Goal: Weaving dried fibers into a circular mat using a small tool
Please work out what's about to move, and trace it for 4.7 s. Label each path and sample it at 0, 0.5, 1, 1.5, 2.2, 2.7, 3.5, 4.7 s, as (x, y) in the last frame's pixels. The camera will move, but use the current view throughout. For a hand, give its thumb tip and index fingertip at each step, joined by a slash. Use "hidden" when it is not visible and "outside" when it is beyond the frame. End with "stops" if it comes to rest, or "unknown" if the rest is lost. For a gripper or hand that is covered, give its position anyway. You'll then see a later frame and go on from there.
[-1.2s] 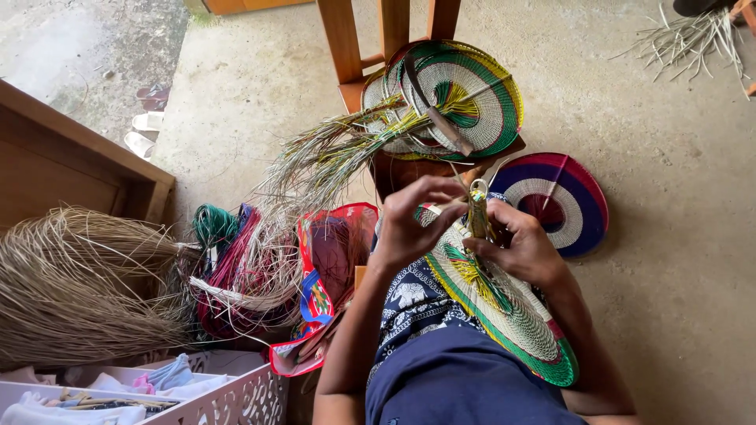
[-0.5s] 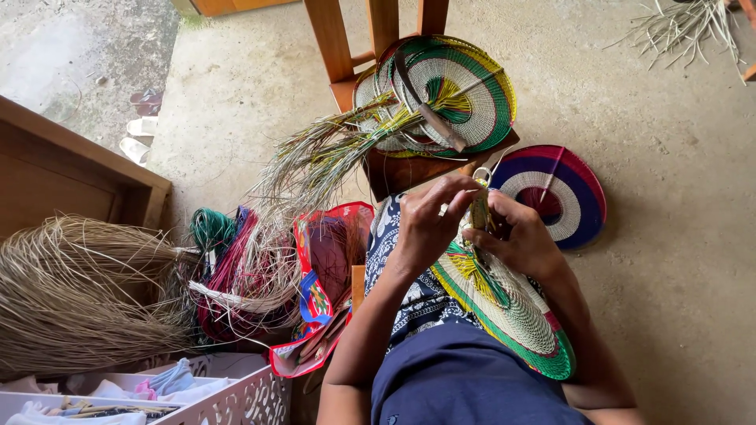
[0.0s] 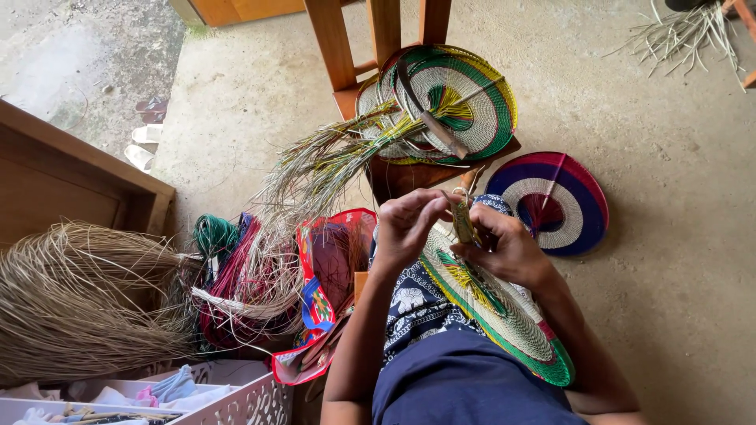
left hand: (446, 204)/(454, 204) (485, 210)/(486, 186) (494, 204)/(497, 189) (495, 203)/(500, 185) (494, 210)/(498, 189) (500, 208)/(499, 184) (498, 212)/(500, 187) (503, 215)/(505, 190)
right hand: (450, 249)/(466, 243) (532, 220)/(515, 198) (513, 213)/(501, 197) (510, 200)/(507, 197) (504, 213)/(508, 211) (507, 208)/(514, 207) (501, 207)/(511, 221) (502, 212)/(511, 229)

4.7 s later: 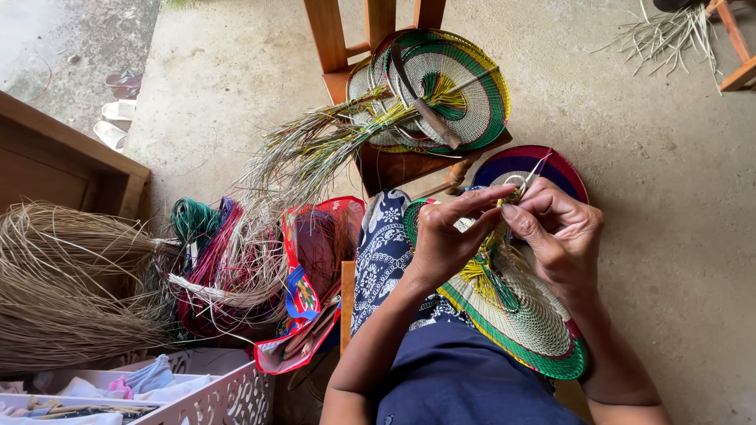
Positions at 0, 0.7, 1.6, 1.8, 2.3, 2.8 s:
left hand: (505, 212)/(510, 186) (504, 214)/(508, 190) (500, 212)/(504, 183) (498, 213)/(503, 184) (501, 211)/(506, 186) (493, 205)/(496, 177)
right hand: (504, 209)/(512, 226) (507, 210)/(516, 229) (522, 216)/(518, 198) (519, 211)/(517, 199) (520, 201)/(521, 200) (529, 206)/(531, 198)

